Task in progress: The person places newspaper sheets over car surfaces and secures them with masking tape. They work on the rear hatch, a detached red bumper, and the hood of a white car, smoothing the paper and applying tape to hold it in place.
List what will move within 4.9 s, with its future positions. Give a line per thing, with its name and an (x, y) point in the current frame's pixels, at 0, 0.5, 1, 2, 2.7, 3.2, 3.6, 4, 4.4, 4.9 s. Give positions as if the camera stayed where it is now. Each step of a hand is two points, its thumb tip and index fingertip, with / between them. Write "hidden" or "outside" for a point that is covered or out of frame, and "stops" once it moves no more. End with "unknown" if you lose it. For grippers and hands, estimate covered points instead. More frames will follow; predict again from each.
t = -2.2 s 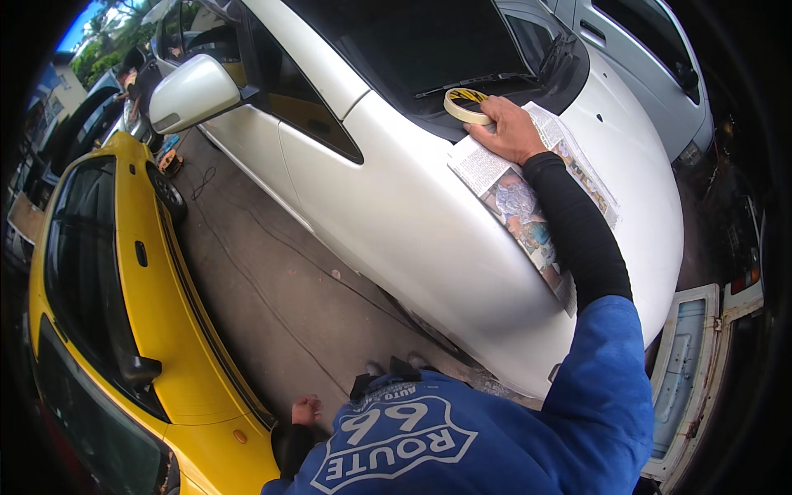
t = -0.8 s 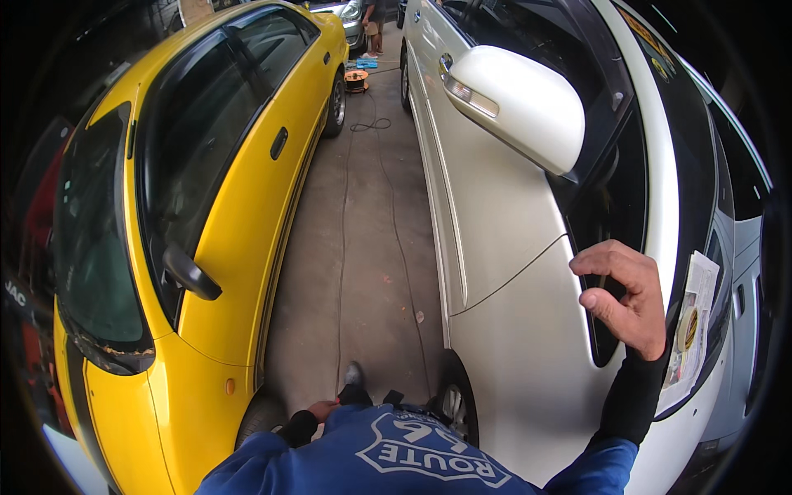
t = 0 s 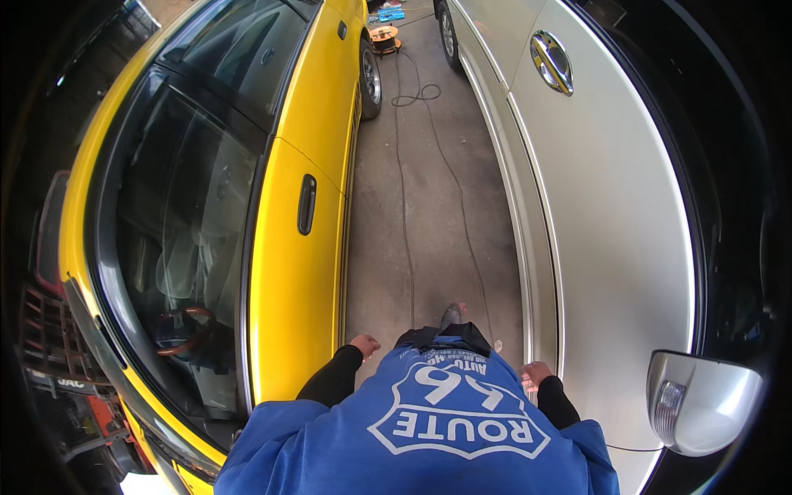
left hand: (378, 345)/(376, 349) (376, 238)/(375, 244) (374, 92)/(373, 99) (379, 29)/(377, 31) outside outside outside outside outside outside
right hand: (523, 368)/(521, 371) (493, 209)/(495, 215) (474, 129)/(476, 135) (430, 22)/(433, 26) outside outside outside outside outside outside

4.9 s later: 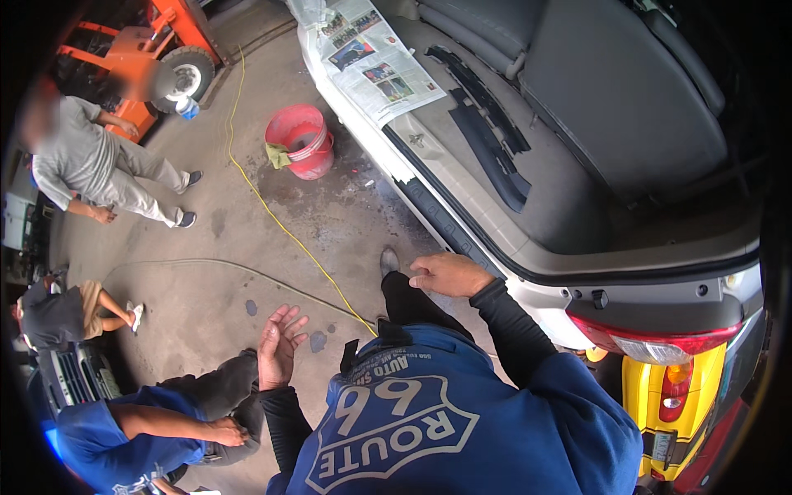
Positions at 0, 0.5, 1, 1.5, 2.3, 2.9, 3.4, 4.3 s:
newspaper sheet with taped edge: (371, 63) (371, 63) (373, 69) (379, 46) (368, 58) (370, 65) stops
flat gray metal scraper plate: hidden hidden hidden hidden hidden hidden (473, 40) (302, 133)
left hand: (272, 325)/(286, 307) (245, 175)/(261, 182) (261, 126)/(272, 139) (270, 139)/(266, 150) (254, 144)/(248, 157) (240, 189)/(237, 201) (250, 194)/(249, 204) (235, 196)/(236, 202)
right hand: (413, 282)/(417, 269) (380, 151)/(387, 150) (433, 106)/(433, 113) (407, 96)/(409, 91) (409, 71)/(412, 67) (398, 70)/(400, 72) (480, 49)/(483, 48) (311, 119)/(308, 127)

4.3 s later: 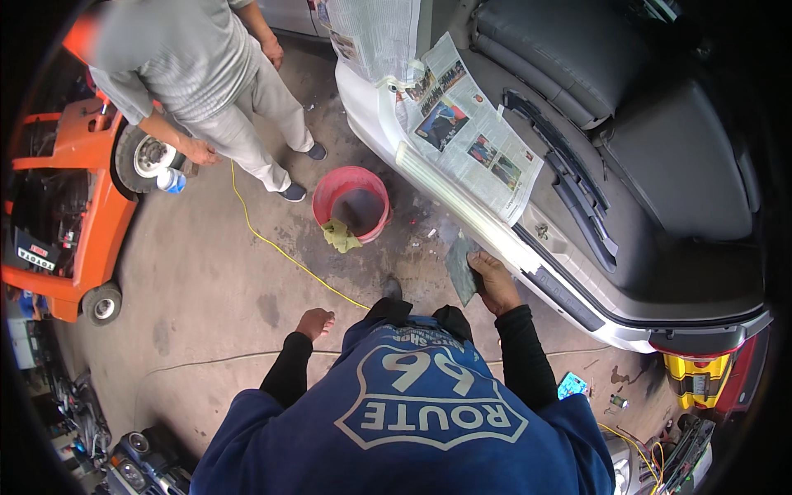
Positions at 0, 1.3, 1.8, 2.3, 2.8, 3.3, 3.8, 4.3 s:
flat gray metal scraper plate: (463, 270) (536, 454) (570, 447) (587, 432) (607, 416) (602, 425) (607, 431) (607, 450)
left hand: (331, 314)/(333, 318) (420, 316)/(418, 314) (437, 367)/(433, 369) (441, 366)/(435, 369) (482, 347)/(476, 344) (441, 374)/(435, 375) (474, 347)/(468, 345) (480, 402)/(476, 398)
right hand: (471, 252)/(465, 259) (537, 448)/(533, 433) (573, 444)/(568, 432) (597, 429)/(590, 415) (627, 423)/(615, 397) (617, 430)/(610, 408) (621, 436)/(616, 414) (620, 454)/(617, 436)

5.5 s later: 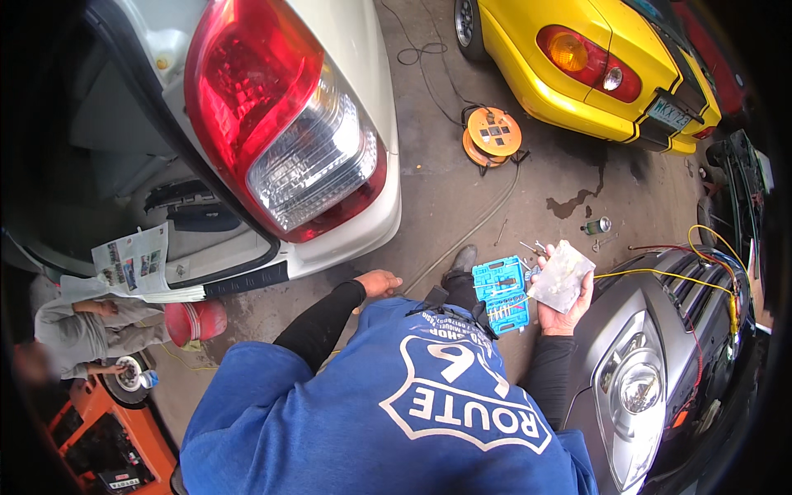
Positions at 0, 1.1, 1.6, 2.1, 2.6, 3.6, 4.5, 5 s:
flat gray metal scraper plate: (561, 277) (538, 43) outside outside outside outside outside outside
left hand: (401, 280)/(397, 288) (447, 100)/(439, 101) (431, 13)/(428, 17) (386, 33)/(385, 38) outside outside outside outside
right hand: (594, 272)/(566, 243) (552, 32)/(530, 32) outside outside outside outside outside outside

